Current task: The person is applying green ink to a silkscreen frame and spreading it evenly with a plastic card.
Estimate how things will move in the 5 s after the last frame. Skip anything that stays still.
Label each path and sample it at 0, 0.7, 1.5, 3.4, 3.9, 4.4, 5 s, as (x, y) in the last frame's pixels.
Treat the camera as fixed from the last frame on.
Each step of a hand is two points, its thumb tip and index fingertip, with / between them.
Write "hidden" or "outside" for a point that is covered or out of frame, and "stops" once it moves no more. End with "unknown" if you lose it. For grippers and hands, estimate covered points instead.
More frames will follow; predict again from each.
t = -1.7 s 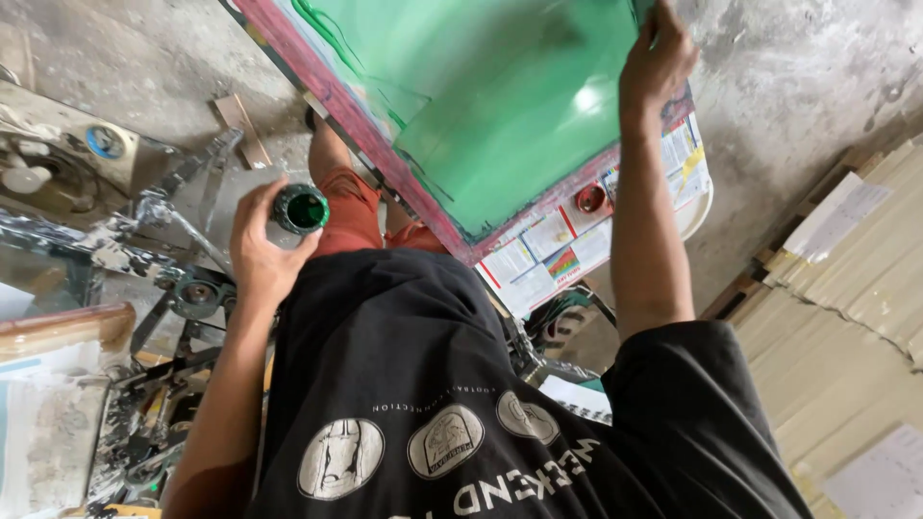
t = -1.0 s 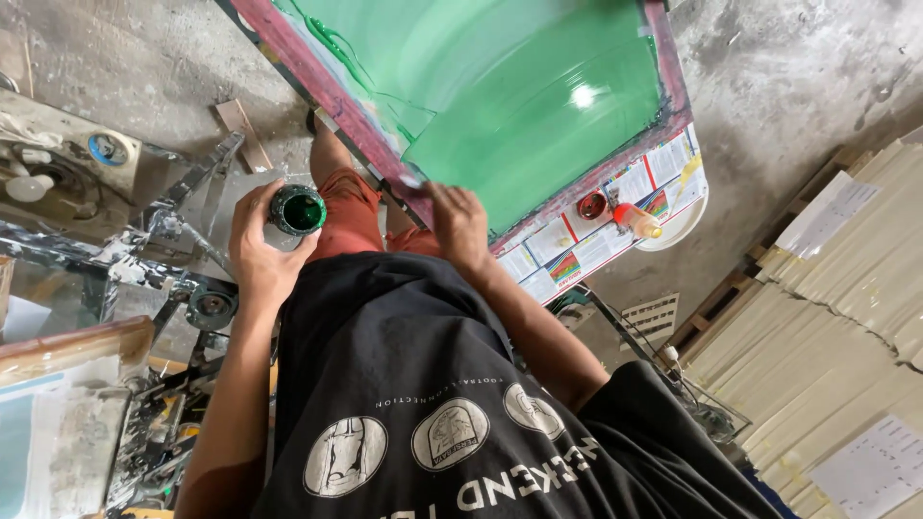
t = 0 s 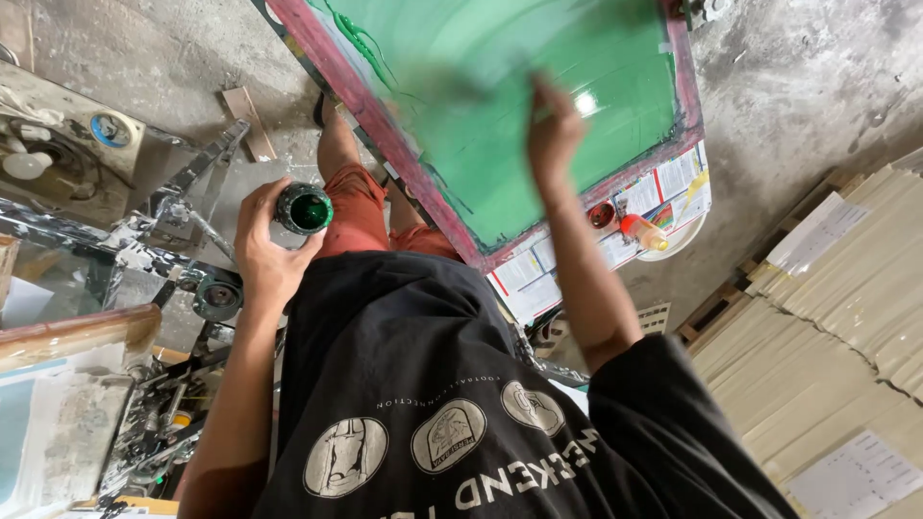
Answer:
dark jar of green ink: (303, 209) (310, 211) (319, 221) (284, 215) (289, 209) (290, 219) (310, 217)
white plastic card: (505, 68) (432, 185) (459, 195) hidden hidden (335, 25) (473, 102)
left hand: (320, 225)/(286, 182) (328, 227)/(295, 185) (334, 235)/(303, 195) (305, 226)/(260, 187) (308, 224)/(262, 186) (310, 232)/(266, 196) (328, 230)/(290, 193)
right hand: (539, 89)/(537, 76) (460, 201)/(454, 185) (481, 211)/(475, 202) unknown

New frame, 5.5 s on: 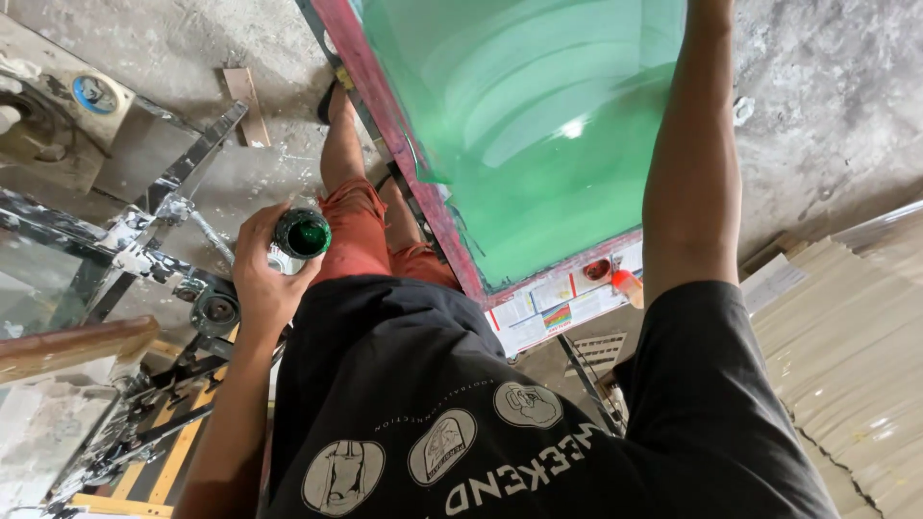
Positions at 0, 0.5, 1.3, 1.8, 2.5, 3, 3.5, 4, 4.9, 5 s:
dark jar of green ink: (300, 236) (309, 231) (318, 233) (324, 225) (326, 229) (317, 238) (323, 237) (321, 251) (312, 249) (311, 245)
white plastic card: hidden hidden hidden (375, 86) (453, 44) (442, 96) (430, 150) (425, 155) (512, 66) (524, 53)
left hand: (322, 248)/(287, 207) (324, 246)/(291, 201) (335, 246)/(305, 203) (343, 239)/(312, 194) (344, 243)/(313, 197) (335, 250)/(301, 208) (338, 249)/(307, 209) (339, 262)/(304, 223) (331, 257)/(297, 217) (331, 257)/(297, 217)

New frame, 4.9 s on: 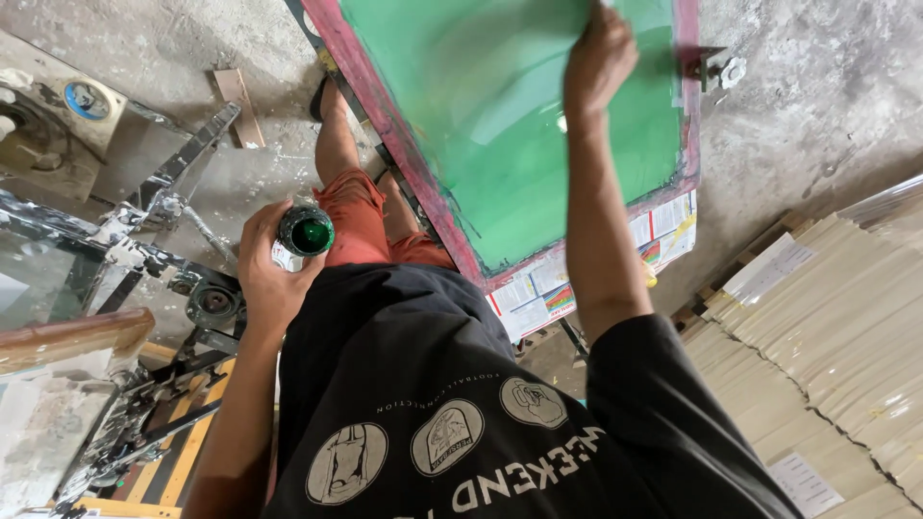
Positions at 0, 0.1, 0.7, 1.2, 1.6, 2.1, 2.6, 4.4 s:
dark jar of green ink: (303, 234) (302, 230) (296, 230) (311, 227) (303, 232) (315, 220) (301, 227) (331, 253)
white plastic card: (496, 40) (508, 26) (484, 36) (461, 47) (414, 48) (349, 49) outside hidden
left hand: (322, 242)/(286, 201) (323, 242)/(286, 202) (315, 240)/(279, 200) (328, 240)/(294, 195) (320, 245)/(285, 202) (330, 237)/(296, 189) (321, 236)/(285, 196) (344, 267)/(319, 226)
right hand: (600, 11)/(593, 0) (517, 61)/(505, 32) outside (497, 70)/(483, 48) unknown

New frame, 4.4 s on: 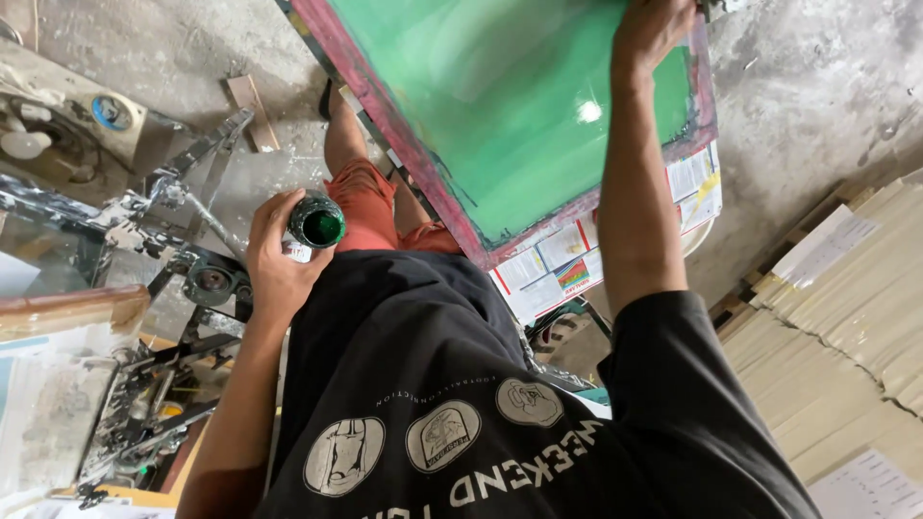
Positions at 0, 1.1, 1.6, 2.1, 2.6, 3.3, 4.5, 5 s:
dark jar of green ink: (314, 223) (345, 207) (354, 224) (376, 206) (442, 186) (490, 154) outside outside
white plastic card: hidden (455, 195) (567, 135) (540, 170) (570, 238) (568, 262) stops
ink-coated stirring stick: hidden hidden hidden hidden hidden (530, 172) outside outside
left hand: (330, 238)/(299, 194) (358, 226)/(332, 178) (368, 244)/(351, 193) (386, 223)/(367, 171) (446, 220)/(449, 154) (475, 180)/(525, 123) outside (448, 9)/outside
right hand: outside (477, 217)/(467, 197) (576, 173)/(571, 149) (553, 175)/(543, 151) (579, 245)/(580, 237) (534, 183)/(554, 168) (693, 11)/(685, 17) (659, 15)/outside

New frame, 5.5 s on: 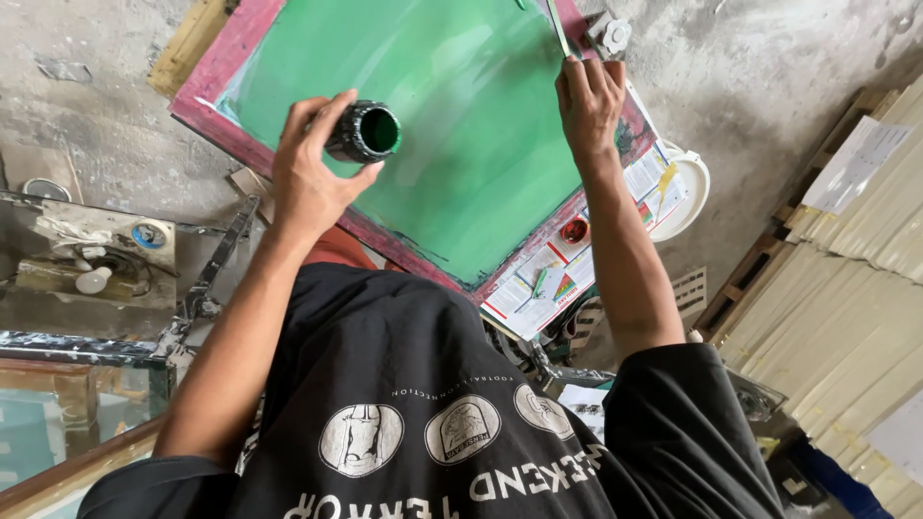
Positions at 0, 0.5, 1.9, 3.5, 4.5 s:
dark jar of green ink: (363, 133) (421, 139) (481, 268) (290, 268) (290, 295)
ink-coated stirring stick: (557, 27) (544, 116) hidden hidden hidden
left hand: (372, 165)/(347, 91) (427, 169)/(414, 102) (471, 292)/(497, 250) (314, 279)/(269, 247) (313, 301)/(272, 274)
right hand: (559, 72)/(566, 64) (583, 160)/(585, 157) (534, 279)/(546, 278) unknown

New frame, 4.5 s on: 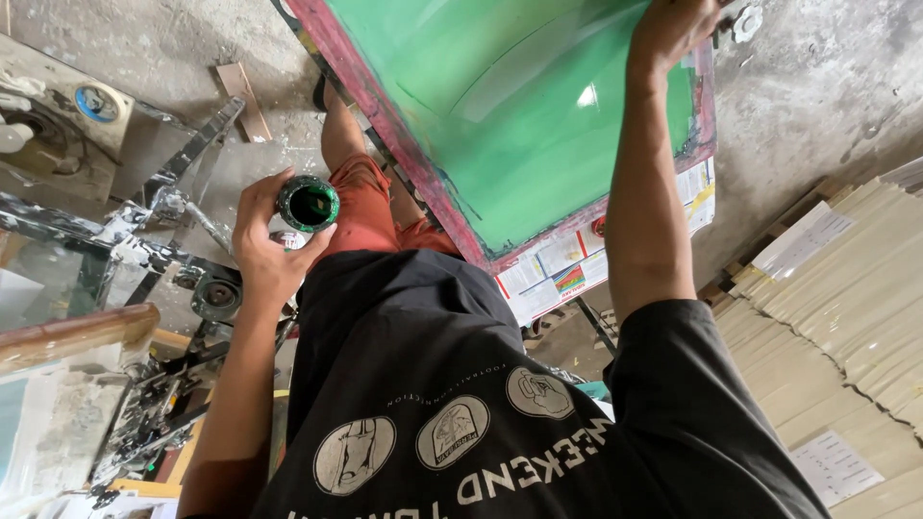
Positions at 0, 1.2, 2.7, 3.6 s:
dark jar of green ink: (306, 205) (311, 214) (334, 222) (369, 231)
white plastic card: hidden (606, 26) (561, 161) (465, 233)
left hand: (330, 220)/(291, 173) (333, 227)/(292, 180) (353, 240)/(321, 190) (382, 250)/(360, 202)
right hand: outside (610, 60)/(613, 33) (574, 175)/(569, 159) (496, 237)/(487, 224)

